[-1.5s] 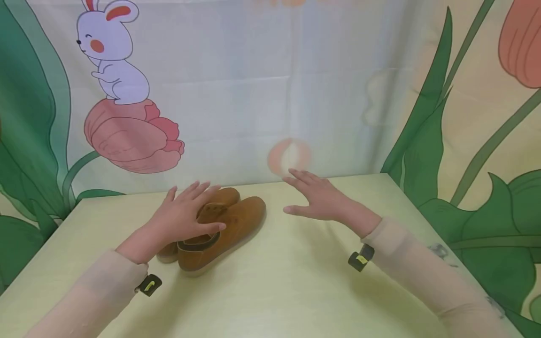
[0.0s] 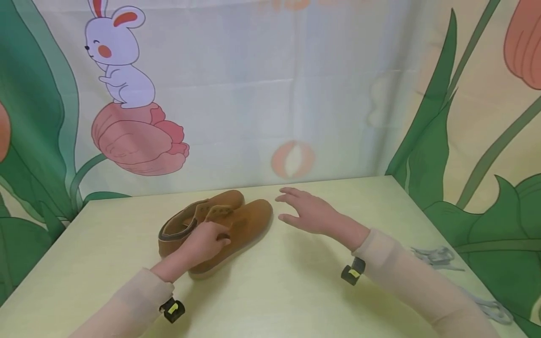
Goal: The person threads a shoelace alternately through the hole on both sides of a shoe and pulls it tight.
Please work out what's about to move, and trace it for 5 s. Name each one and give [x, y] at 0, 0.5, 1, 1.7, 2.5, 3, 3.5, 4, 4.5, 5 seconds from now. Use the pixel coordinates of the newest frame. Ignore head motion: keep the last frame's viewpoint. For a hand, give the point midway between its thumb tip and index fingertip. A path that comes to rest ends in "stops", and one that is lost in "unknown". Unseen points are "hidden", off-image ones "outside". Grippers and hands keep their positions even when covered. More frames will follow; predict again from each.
brown suede shoe: [237, 233] [247, 238] [263, 249] [289, 268] stops
gray shoelace: [435, 256] [435, 256] [435, 256] [435, 256] [435, 256] [435, 256] [434, 258] [432, 257] [405, 261] [397, 271]
left hand: [226, 234] [233, 241] [248, 251] [268, 270] [260, 260] [260, 262] [260, 262] [260, 262] [268, 256] [278, 251]
right hand: [272, 204] [271, 205] [273, 208] [278, 213] [356, 215] unknown

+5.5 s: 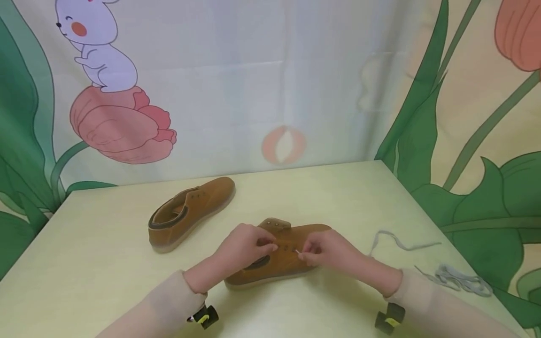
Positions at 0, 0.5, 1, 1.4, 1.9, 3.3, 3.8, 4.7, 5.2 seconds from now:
gray shoelace: [382, 235] [377, 234] [352, 267] [327, 269] [308, 265] [307, 273] stops
left hand: [270, 238] [271, 240] [271, 248] [270, 245] [270, 244] [262, 213] [260, 212] [261, 211] [264, 214]
right hand: [294, 248] [289, 245] [284, 243] [295, 206] [344, 138] [289, 223] [284, 224] [279, 209] [295, 162]

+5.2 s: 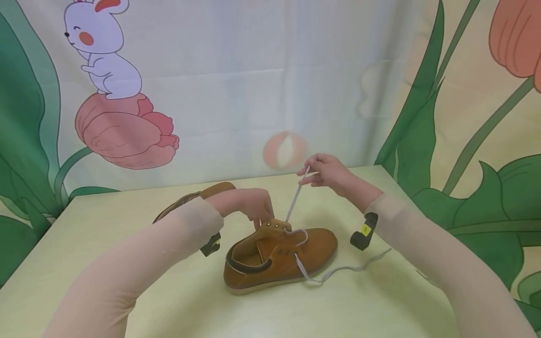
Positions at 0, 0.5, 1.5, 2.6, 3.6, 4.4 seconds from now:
gray shoelace: [305, 272] [296, 257] [299, 259] [302, 261] [295, 254] [294, 256]
left hand: [265, 218] [264, 218] [266, 233] [265, 252] [267, 254] [261, 254]
right hand: [296, 166] [309, 135] [309, 182] [283, 244] [266, 176] [217, 199]

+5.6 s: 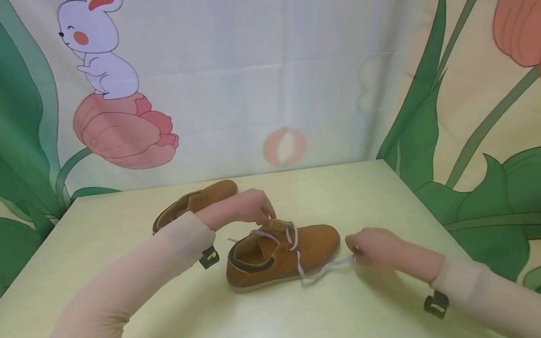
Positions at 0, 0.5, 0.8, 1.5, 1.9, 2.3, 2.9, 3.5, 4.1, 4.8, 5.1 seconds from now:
gray shoelace: hidden [300, 251] [298, 249] [296, 247] [296, 247] [296, 248] [296, 248] [289, 235] [290, 234] [293, 243] [293, 245]
left hand: [266, 217] [264, 219] [260, 219] [259, 219] [260, 220] [262, 219] [260, 220] [255, 220] [258, 222] [267, 240] [266, 240]

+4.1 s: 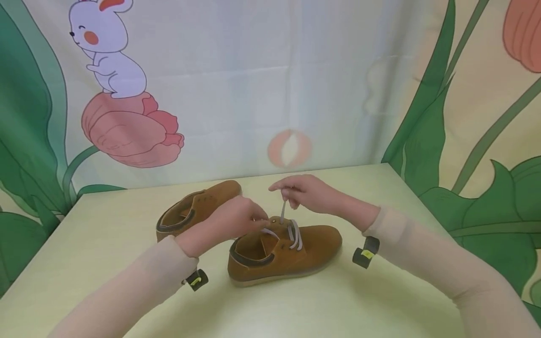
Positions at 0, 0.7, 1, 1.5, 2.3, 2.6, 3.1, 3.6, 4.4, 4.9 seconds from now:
gray shoelace: [293, 235] [296, 244] [296, 245] [282, 242] [287, 241] [289, 241] [289, 236] [291, 235] [291, 243] [289, 247]
left hand: [262, 222] [271, 240] [269, 240] [265, 244] [248, 230] [229, 233] [234, 234] [244, 224] [263, 217] [262, 217]
right hand: [271, 190] [275, 232] [276, 233] [271, 234] unknown

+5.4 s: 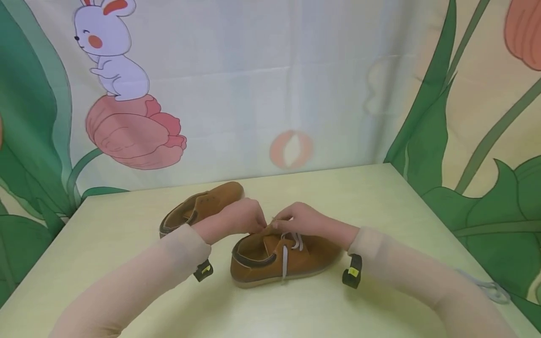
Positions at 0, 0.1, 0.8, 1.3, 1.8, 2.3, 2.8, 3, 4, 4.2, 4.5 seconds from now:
brown suede shoe: [287, 255] [288, 255] [287, 255] [286, 254] [286, 254] [299, 245] [350, 207] [365, 196] [383, 192] stops
gray shoelace: [294, 241] [294, 239] [288, 234] [289, 235] [288, 237] [303, 227] [355, 192] [367, 181] [375, 172] stops
left hand: [253, 223] [252, 224] [256, 226] [244, 242] [244, 241] [262, 239] [316, 211] [335, 204] [265, 208] [225, 209] [191, 207]
right hand: [267, 219] [267, 214] [269, 144] [273, 196] [296, 202] [318, 219] [331, 240] [336, 246] [354, 247] [342, 248] [321, 254]

